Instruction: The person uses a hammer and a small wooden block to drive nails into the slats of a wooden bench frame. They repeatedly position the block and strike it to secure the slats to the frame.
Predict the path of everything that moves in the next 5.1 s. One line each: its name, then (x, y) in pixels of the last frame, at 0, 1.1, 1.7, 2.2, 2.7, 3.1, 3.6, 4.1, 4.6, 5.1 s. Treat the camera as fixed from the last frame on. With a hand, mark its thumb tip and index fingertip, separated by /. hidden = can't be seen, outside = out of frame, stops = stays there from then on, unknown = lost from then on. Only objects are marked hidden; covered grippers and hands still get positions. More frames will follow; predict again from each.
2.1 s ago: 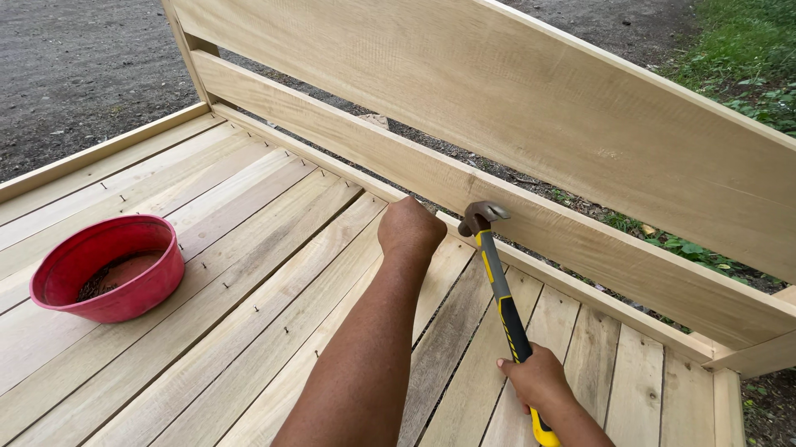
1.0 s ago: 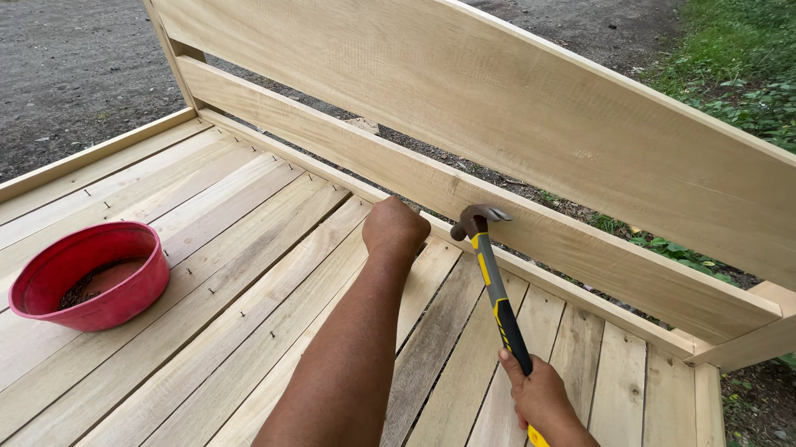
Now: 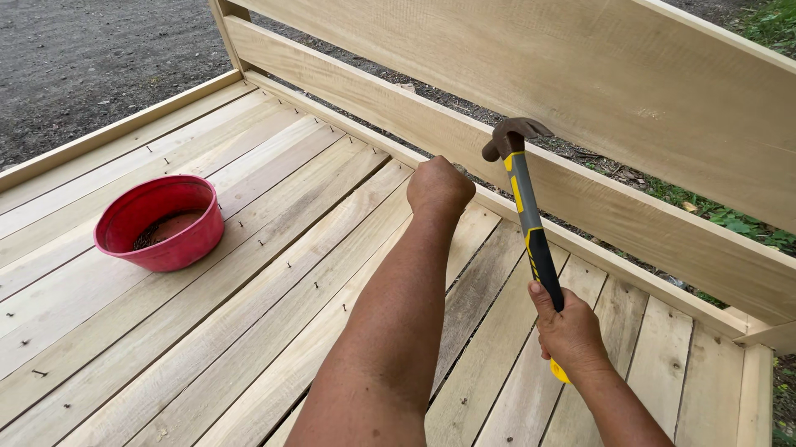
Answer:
yellow and black claw hammer: (532, 232) (519, 279) (515, 275) (523, 259) (534, 279) (556, 299) (555, 293) (519, 314) (516, 340) (515, 336)
wedge-shaped wooden block: (459, 175) (451, 180) (449, 182) (447, 193) (442, 194) (440, 194) (439, 193) (465, 208) (433, 220) (413, 229)
left hand: (457, 185)/(451, 184) (448, 198)/(445, 199) (448, 196)/(443, 195) (448, 197)/(440, 195) (443, 200)/(433, 198) (442, 198)/(433, 196) (436, 198)/(430, 197) (463, 224)/(460, 199) (421, 246)/(423, 216) (405, 238)/(402, 212)
right hand: (529, 286)/(541, 320) (514, 309)/(530, 345) (512, 306)/(534, 342) (516, 299)/(531, 334) (537, 317)/(550, 359) (551, 329)/(568, 370) (548, 325)/(566, 366) (510, 346)/(525, 389) (512, 374)/(532, 416) (511, 372)/(528, 414)

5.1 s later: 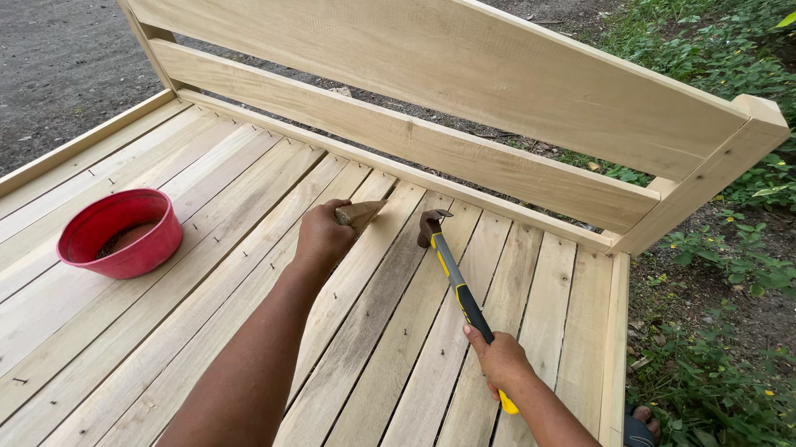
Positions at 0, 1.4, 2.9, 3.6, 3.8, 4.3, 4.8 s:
yellow and black claw hammer: (463, 296) (458, 297) (455, 304) (476, 334) (475, 344) (484, 340) (489, 347)
wedge-shaped wooden block: (359, 215) (337, 232) (381, 245) (410, 374) (416, 412) (456, 414) (428, 403)
left hand: (353, 224)/(348, 202) (346, 192)/(327, 186) (395, 267)/(384, 265) (415, 423)/(403, 376) outside/(406, 411) outside/(446, 415) outside/(418, 399)
right hand: (463, 326)/(483, 359) (470, 325)/(497, 349) (458, 323)/(465, 311) (492, 355)/(493, 342) (495, 364)/(493, 352) (504, 364)/(503, 350) (510, 374)/(510, 361)

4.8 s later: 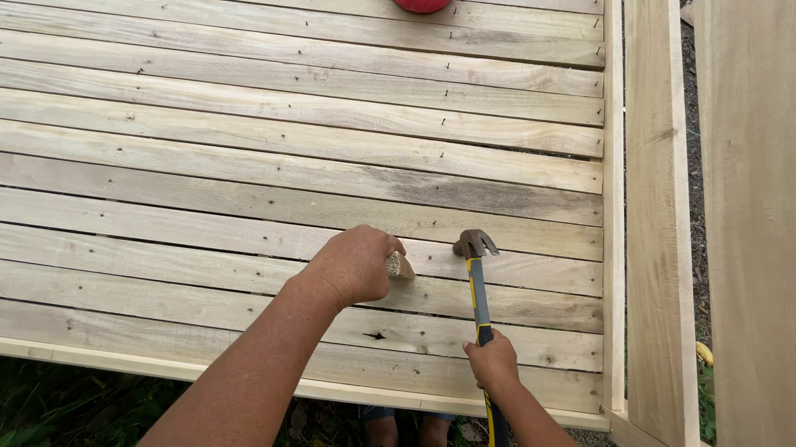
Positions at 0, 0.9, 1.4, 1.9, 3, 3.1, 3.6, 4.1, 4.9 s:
yellow and black claw hammer: (483, 320) (488, 321) (485, 319) (482, 318) (466, 330) (465, 321) (482, 322) (494, 363) (478, 355)
wedge-shaped wooden block: (399, 266) (434, 245) (414, 254) (404, 263) (397, 247) (394, 249) (399, 247) (429, 241) (427, 231)
left hand: (365, 276)/(401, 259) (422, 257)/(435, 235) (401, 270)/(410, 246) (395, 273)/(402, 257) (407, 260)/(379, 200) (404, 252)/(376, 195) (407, 258)/(385, 194) (416, 259)/(409, 238) (419, 233)/(416, 208)
right hand: (465, 343)/(477, 342) (469, 338)/(482, 346) (467, 337)/(480, 338) (465, 340)/(482, 340) (457, 355)/(471, 358) (456, 352)/(476, 360) (469, 351)/(489, 361) (481, 383)/(496, 386) (464, 370)/(479, 382)

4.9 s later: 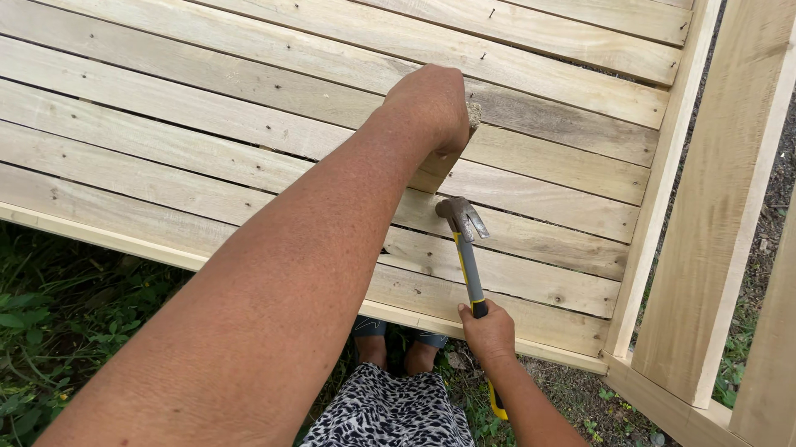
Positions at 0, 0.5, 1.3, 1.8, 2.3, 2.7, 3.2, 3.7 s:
yellow and black claw hammer: (475, 292) (475, 287) (497, 280) (510, 270) (499, 266) (517, 275) (518, 261) (512, 265)
wedge-shaped wooden block: (448, 151) (453, 150) (447, 147) (441, 145) (439, 147) (430, 147) (386, 156) (426, 113)
left hand: (439, 153)/(439, 124) (444, 149)/(445, 122) (450, 144)/(447, 109) (444, 145)/(439, 112) (437, 149)/(432, 118) (421, 154)/(423, 127) (365, 170)/(369, 133) (399, 122)/(424, 83)
right hand: (458, 304)/(472, 317) (461, 302)/(472, 311) (484, 311)/(495, 315) (507, 298)/(518, 304) (498, 296)/(508, 301) (499, 296)/(514, 310) (494, 277)/(502, 288) (493, 279)/(499, 292)

